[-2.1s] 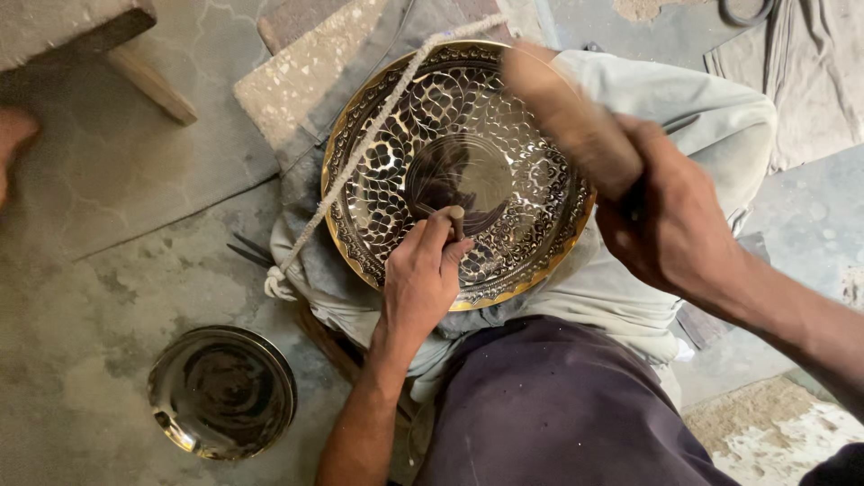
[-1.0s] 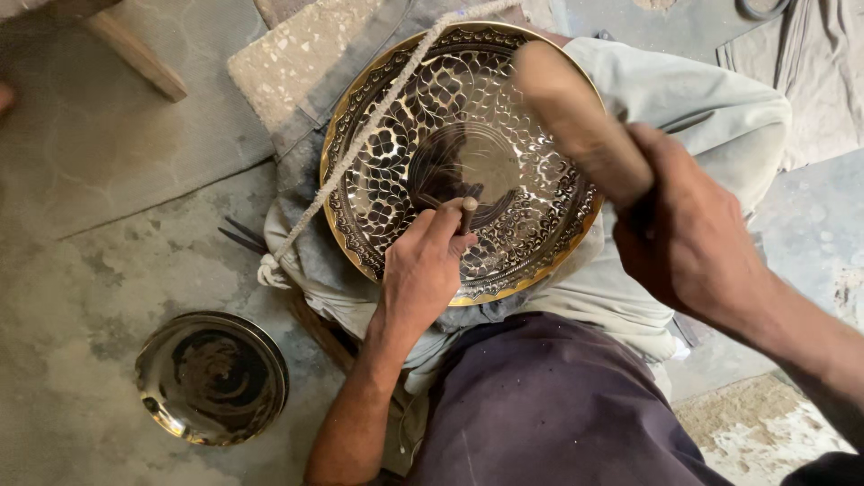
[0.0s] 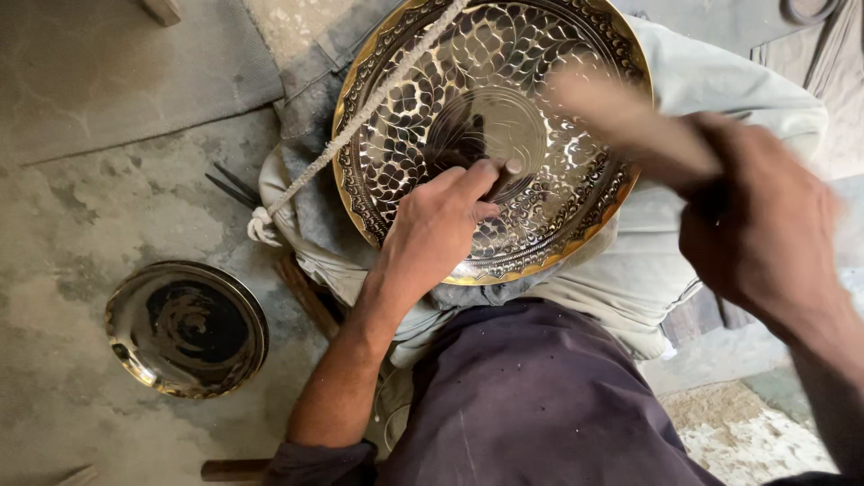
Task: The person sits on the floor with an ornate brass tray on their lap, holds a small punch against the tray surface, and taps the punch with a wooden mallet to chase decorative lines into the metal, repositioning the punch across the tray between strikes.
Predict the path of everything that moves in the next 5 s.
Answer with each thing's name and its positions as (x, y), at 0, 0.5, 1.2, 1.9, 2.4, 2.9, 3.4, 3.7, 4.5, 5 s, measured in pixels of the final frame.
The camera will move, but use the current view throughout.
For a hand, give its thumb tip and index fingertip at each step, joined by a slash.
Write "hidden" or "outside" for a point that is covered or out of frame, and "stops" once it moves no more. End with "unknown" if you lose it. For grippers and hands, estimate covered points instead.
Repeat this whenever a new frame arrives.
wooden mallet stick: (682, 159) (669, 157) (615, 136) (619, 144) (647, 170) (651, 175) (678, 123) (653, 171) (582, 132) (642, 140)
small metal punch: (504, 178) (461, 199) (462, 201) (464, 200) (467, 206) (469, 206) (476, 182) (472, 197) (446, 214) (449, 214)
left hand: (486, 198)/(504, 164) (479, 215)/(462, 184) (478, 216)/(462, 190) (479, 216)/(463, 188) (481, 213)/(467, 194) (479, 212)/(469, 185) (479, 206)/(474, 167) (478, 217)/(465, 185) (473, 221)/(450, 220) (472, 222)/(449, 210)
right hand: (684, 178)/(679, 126) (690, 157)/(675, 131) (648, 172)/(622, 106) (643, 186)/(627, 103) (667, 181)/(633, 123) (665, 191)/(638, 140) (650, 158)/(691, 106) (659, 164)/(634, 141) (607, 168)/(576, 94) (620, 156)/(593, 112)

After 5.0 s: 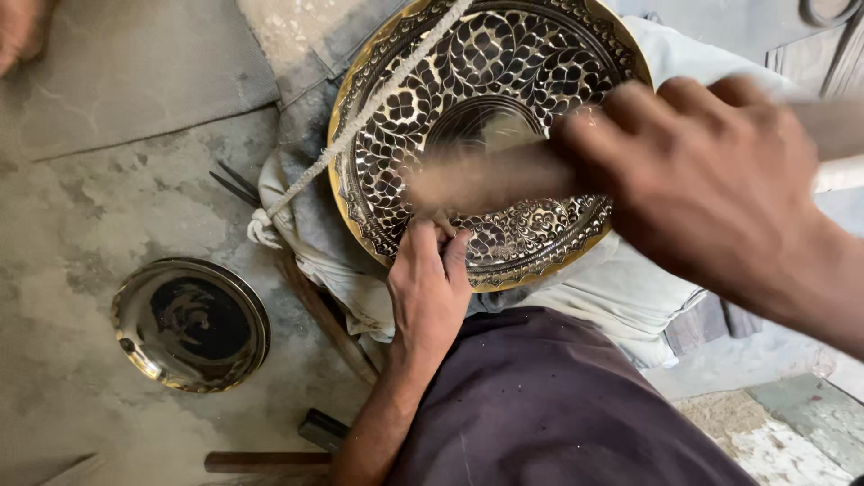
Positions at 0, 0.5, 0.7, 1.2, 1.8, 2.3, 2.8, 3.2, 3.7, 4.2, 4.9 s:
wooden mallet stick: (641, 155) (639, 154) (646, 159) (640, 166) (642, 181) (642, 145) (658, 157) (569, 162) (602, 155) (544, 180) (617, 163)
small metal punch: (444, 224) (448, 227) (447, 226) (448, 218) (455, 227) (454, 206) (422, 238) (428, 242) (437, 249) stops
left hand: (467, 232)/(445, 220) (471, 232)/(446, 218) (471, 234)/(447, 219) (470, 236)/(443, 207) (469, 233)/(448, 213) (464, 223)/(452, 190) (460, 242)/(434, 237) (463, 241)/(436, 245) (465, 242)/(438, 250) (465, 248)/(433, 244) (467, 244)/(437, 255)
right hand: (618, 171)/(591, 125) (599, 144)/(578, 127) (619, 165)/(590, 137) (641, 178)/(591, 135) (650, 179)/(599, 146) (645, 152)/(611, 107) (655, 162)/(615, 105) (591, 189)/(550, 127) (562, 163)/(524, 129) (535, 165)/(509, 136) (575, 178)/(556, 129)

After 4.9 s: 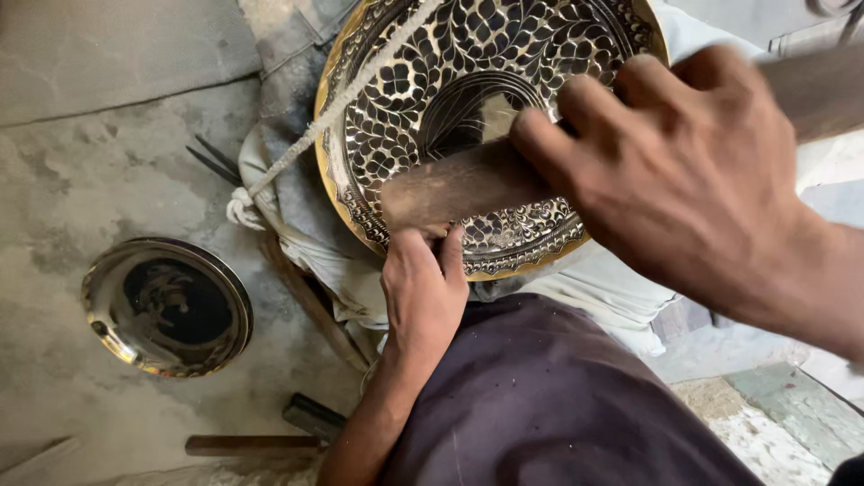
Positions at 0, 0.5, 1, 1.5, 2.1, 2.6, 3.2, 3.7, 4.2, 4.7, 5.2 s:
wooden mallet stick: (628, 149) (573, 150) (596, 154) (639, 133) (616, 113) (648, 150) (644, 140) (660, 160) (743, 229) (744, 290) (732, 276)
small metal punch: (436, 234) (425, 222) (432, 227) (429, 224) (444, 203) (447, 211) (448, 208) (453, 210) (392, 227) (300, 224) (332, 300)
left hand: (461, 230)/(430, 241) (460, 227)/(434, 227) (459, 226)/(430, 228) (457, 224)/(428, 225) (468, 224)/(444, 198) (466, 230)/(440, 192) (468, 230)/(442, 196) (466, 233)/(443, 199) (428, 236)/(398, 229) (350, 243)/(319, 224) (374, 307)/(340, 288)
right hand: (582, 163)/(564, 109) (573, 146)/(551, 107) (601, 154)/(575, 119) (574, 138)/(562, 92) (614, 168)/(603, 62) (632, 157)/(613, 122) (639, 141)/(622, 118) (649, 155)/(637, 132) (744, 230)/(728, 183) (683, 305)/(714, 290) (687, 286)/(739, 259)

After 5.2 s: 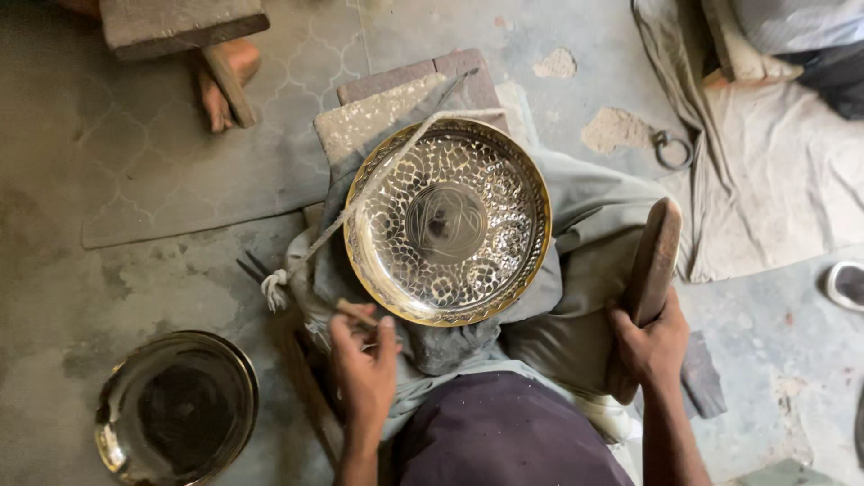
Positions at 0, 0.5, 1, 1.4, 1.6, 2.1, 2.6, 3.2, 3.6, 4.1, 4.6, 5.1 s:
wooden mallet stick: (644, 297) (609, 259) (562, 195) (567, 199) (565, 195) (623, 212) (592, 240) (575, 228) (607, 221) (618, 224) (619, 195) (613, 194)
small metal punch: (358, 316) (316, 263) (330, 315) (391, 55) (422, 45) (379, 141) (399, 174) (454, 198) (487, 211) (495, 243) stops
ornate engraved brass tray: (448, 221) (448, 221) (467, 221) (474, 218) (470, 216) (479, 207) (477, 210) (468, 214) (469, 208) (467, 200) stops
knotted white rope: (367, 190) (367, 190) (402, 215) (451, 114) (451, 114) (451, 114) (451, 114) (452, 188) (459, 185) stops
left hand: (388, 321)/(363, 310) (332, 271)/(300, 242) (340, 325)/(324, 313) (400, 64)/(390, 61) (431, 53)/(419, 59) (395, 145)/(381, 143) (408, 186)/(397, 167) (502, 167)/(515, 148) (507, 233)/(494, 213) (512, 253)/(498, 233) (511, 249)/(497, 241) (510, 250)/(496, 241)
right hand: (617, 309)/(645, 286) (588, 270)/(587, 241) (547, 218)/(555, 182) (555, 224)/(568, 186) (552, 217)/(563, 179) (595, 234)/(613, 205) (565, 257)/(581, 239) (557, 245)/(573, 218) (580, 232)/(597, 222) (626, 233)/(601, 195) (599, 200)/(586, 176) (607, 203)/(593, 170)

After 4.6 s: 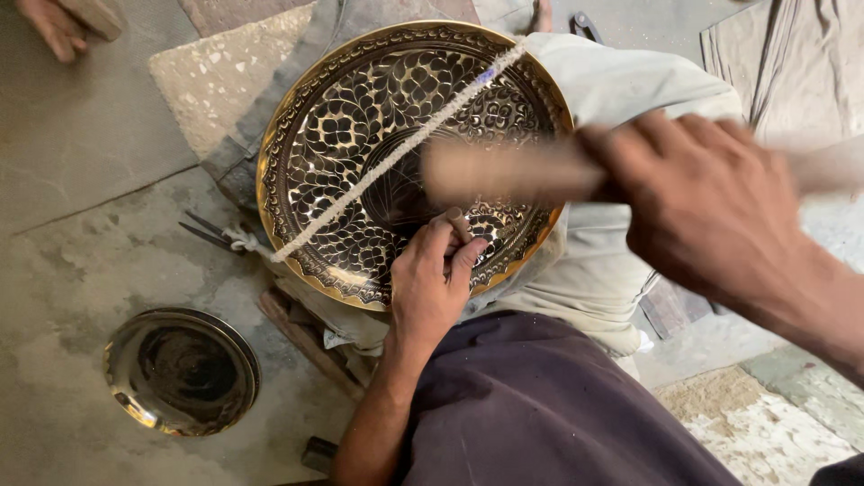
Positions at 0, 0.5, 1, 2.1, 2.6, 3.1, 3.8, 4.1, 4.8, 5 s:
wooden mallet stick: (648, 171) (637, 176) (603, 168) (635, 195) (642, 180) (601, 174) (668, 206) (653, 205) (648, 202) (658, 209)
small metal punch: (460, 227) (462, 228) (460, 224) (463, 233) (445, 236) (463, 232) (487, 228) stops
left hand: (483, 239)/(464, 225) (483, 240)/(463, 223) (484, 241)/(464, 225) (481, 240)/(465, 223) (469, 241)/(452, 241) (472, 240)/(449, 247) (495, 251)/(489, 213) (495, 251)/(492, 214) (491, 250)/(487, 220) (491, 252)/(486, 219)
right hand: (613, 176)/(595, 135) (627, 188)/(607, 131) (640, 197)/(602, 141) (638, 201)/(620, 159) (663, 208)/(643, 144) (603, 192)/(567, 129) (672, 223)/(661, 162) (640, 211)/(630, 167) (642, 218)/(630, 185) (644, 224)/(637, 180)

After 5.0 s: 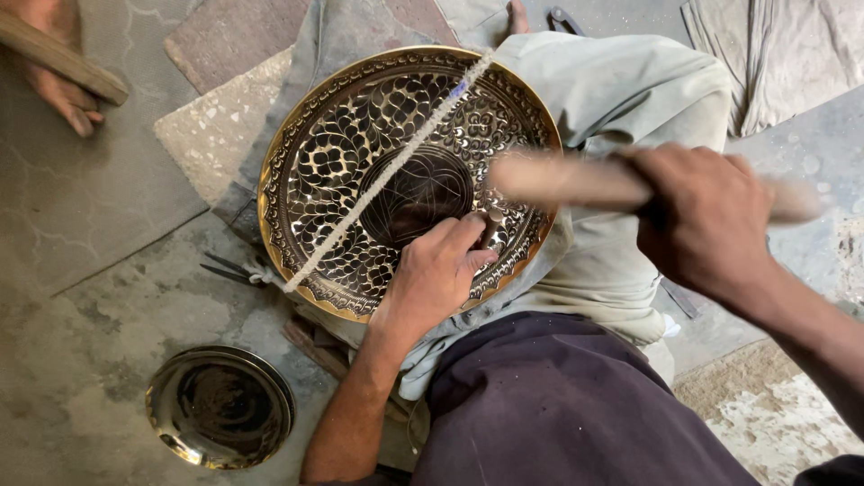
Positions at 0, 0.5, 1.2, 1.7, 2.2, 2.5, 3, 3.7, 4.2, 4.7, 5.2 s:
wooden mallet stick: (655, 189) (653, 167) (667, 201) (648, 161) (626, 159) (623, 162) (631, 182) (623, 183) (641, 198) (641, 151) (642, 178)
small metal punch: (490, 227) (492, 228) (487, 234) (458, 235) (465, 232) (466, 232) (467, 232) (466, 234) (466, 232) (453, 235) (456, 231)
left hand: (494, 254)/(485, 223) (492, 252)/(484, 226) (492, 251)/(490, 223) (478, 249)/(460, 226) (482, 249)/(465, 226) (482, 251)/(466, 226) (483, 250)/(466, 226) (482, 250)/(465, 226) (479, 248)/(466, 219) (474, 243)/(451, 223) (471, 243)/(455, 225)
right hand: (643, 206)/(629, 164) (641, 202)/(637, 164) (663, 208)/(635, 171) (651, 168)/(641, 133) (628, 172)/(605, 130) (627, 182)/(610, 158) (612, 191)/(613, 154) (617, 197)/(615, 158) (653, 209)/(632, 167) (614, 170)/(605, 124) (657, 183)/(643, 162)

